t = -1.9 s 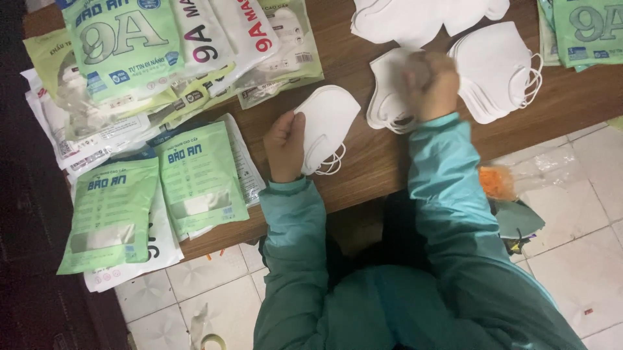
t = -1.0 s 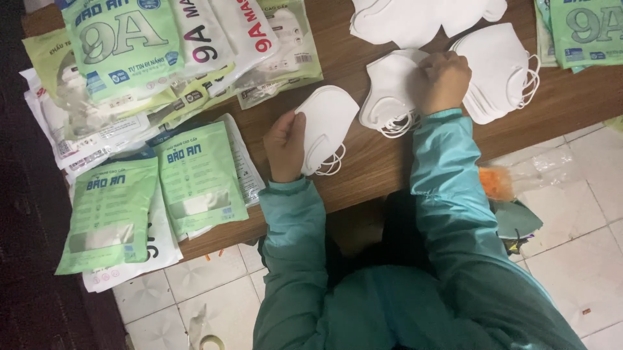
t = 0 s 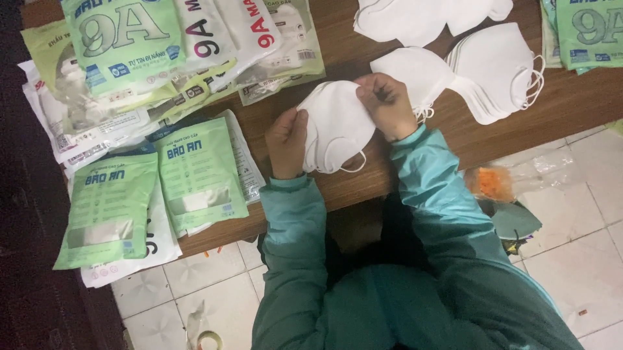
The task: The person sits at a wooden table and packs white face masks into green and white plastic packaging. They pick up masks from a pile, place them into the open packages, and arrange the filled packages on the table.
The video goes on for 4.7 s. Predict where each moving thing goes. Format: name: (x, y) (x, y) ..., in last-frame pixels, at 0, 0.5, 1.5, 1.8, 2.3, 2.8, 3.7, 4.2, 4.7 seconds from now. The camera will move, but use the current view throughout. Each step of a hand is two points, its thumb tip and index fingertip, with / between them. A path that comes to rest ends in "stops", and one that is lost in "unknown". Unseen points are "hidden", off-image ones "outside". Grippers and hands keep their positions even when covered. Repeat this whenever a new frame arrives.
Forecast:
white face mask: (414, 77) (414, 77) (414, 77) (414, 77) (414, 77) (397, 83) (353, 124) hidden hidden
left hand: (302, 112)/(304, 108) (298, 111)/(304, 108) (317, 118)/(309, 95) (313, 122)/(319, 108) (309, 121)/(312, 104) (308, 120)/(312, 105) (307, 117)/(313, 120) (303, 114)/(308, 123) (300, 113)/(298, 134)
right hand: (356, 87)/(354, 85) (355, 88)/(353, 86) (343, 103)/(347, 92) (379, 76)/(383, 70) (406, 78)/(428, 50) (408, 78)/(424, 60) (354, 102)/(361, 87) (404, 84)/(425, 47) (410, 70)/(416, 62)

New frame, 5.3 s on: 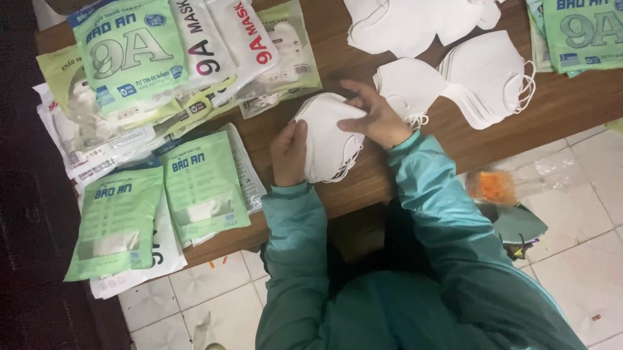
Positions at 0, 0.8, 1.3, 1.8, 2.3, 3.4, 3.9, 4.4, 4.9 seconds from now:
stack of white face masks: (328, 135) (327, 135) (320, 133) (331, 138) (323, 130) (318, 132) (312, 130) (303, 131) (327, 146)
white face mask: (411, 86) (397, 92) (386, 92) (342, 136) (325, 129) hidden hidden hidden hidden
small pile of white face masks: (411, 90) (411, 90) (411, 90) (411, 90) (394, 98) (456, 86) (476, 77) stops
white face mask: hidden hidden hidden hidden hidden (392, 24) (388, 19) (357, 147) (336, 148)
left hand: (301, 122)/(310, 123) (301, 126)/(309, 133) (297, 124)/(294, 145) (307, 126)/(315, 125) (296, 123)/(302, 123) (291, 123)/(297, 120) (287, 122)/(294, 122) (284, 126)/(287, 126) (316, 130)/(319, 128)
right hand: (335, 127)/(340, 84) (402, 88)/(419, 58) (417, 67)/(424, 67) (351, 103)/(353, 98) (393, 82)/(410, 65) (468, 58)/(460, 23) (421, 46)/(414, 34) (360, 113)/(359, 101) (333, 119)/(336, 114)

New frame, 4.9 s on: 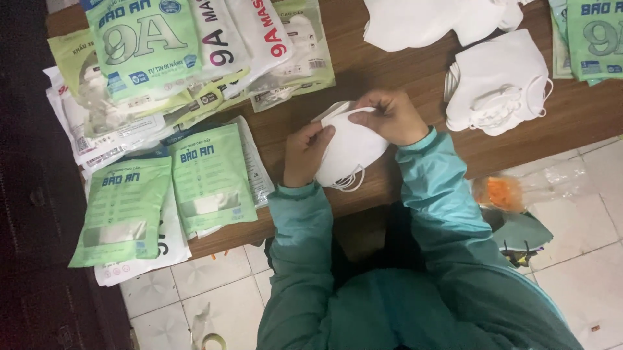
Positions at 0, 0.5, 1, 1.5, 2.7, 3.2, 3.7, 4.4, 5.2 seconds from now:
stack of white face masks: (341, 144) (321, 134) (337, 140) (344, 136) (343, 113) (340, 151) (331, 149) stops
white face mask: (350, 146) (324, 134) hidden hidden hidden hidden hidden hidden hidden
left hand: (330, 127)/(333, 124) (298, 122)/(294, 116) (298, 115)/(314, 106) (304, 118)/(321, 116) (283, 124)/(269, 123) (306, 127)/(322, 114) (299, 120)/(317, 123) (303, 117)/(327, 116) (305, 117)/(330, 115)
right hand: (348, 116)/(352, 111) (339, 128)/(330, 103) (346, 139)/(345, 127) (346, 133)/(345, 111) (363, 106)/(382, 59) (337, 148)/(337, 98) (362, 134)/(340, 97) (348, 134)/(337, 125) (345, 134)/(335, 111)

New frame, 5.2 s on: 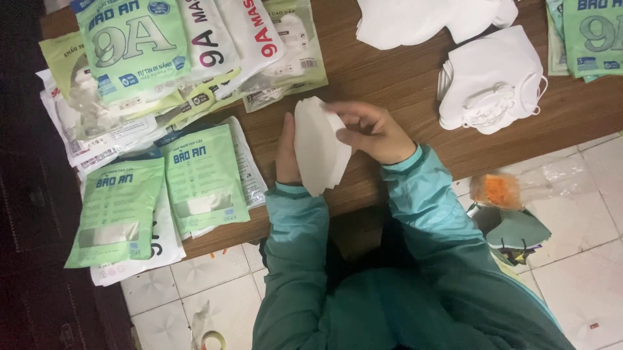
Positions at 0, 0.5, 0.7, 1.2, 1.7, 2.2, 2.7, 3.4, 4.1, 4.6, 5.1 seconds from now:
right hand: (337, 132)/(326, 109) (339, 135)/(332, 120) (337, 132)/(329, 121) (337, 132)/(327, 118) (333, 130)/(322, 107) (337, 131)/(327, 117) (338, 133)/(328, 121) (338, 129)/(326, 115) (341, 124)/(326, 110) (335, 130)/(324, 101) (338, 131)/(329, 109)

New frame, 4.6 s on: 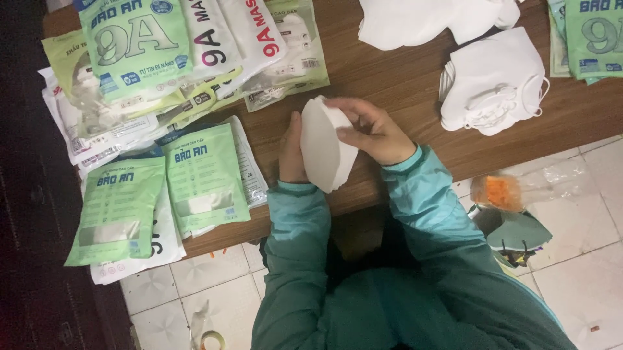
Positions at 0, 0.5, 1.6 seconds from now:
stack of white face masks: (327, 144) (331, 141) (340, 102)
left hand: (297, 113)/(318, 112) (300, 115)/(314, 117) (330, 130)/(332, 125)
right hand: (338, 130)/(326, 101) (340, 131)/(331, 109) (367, 101)/(375, 75)

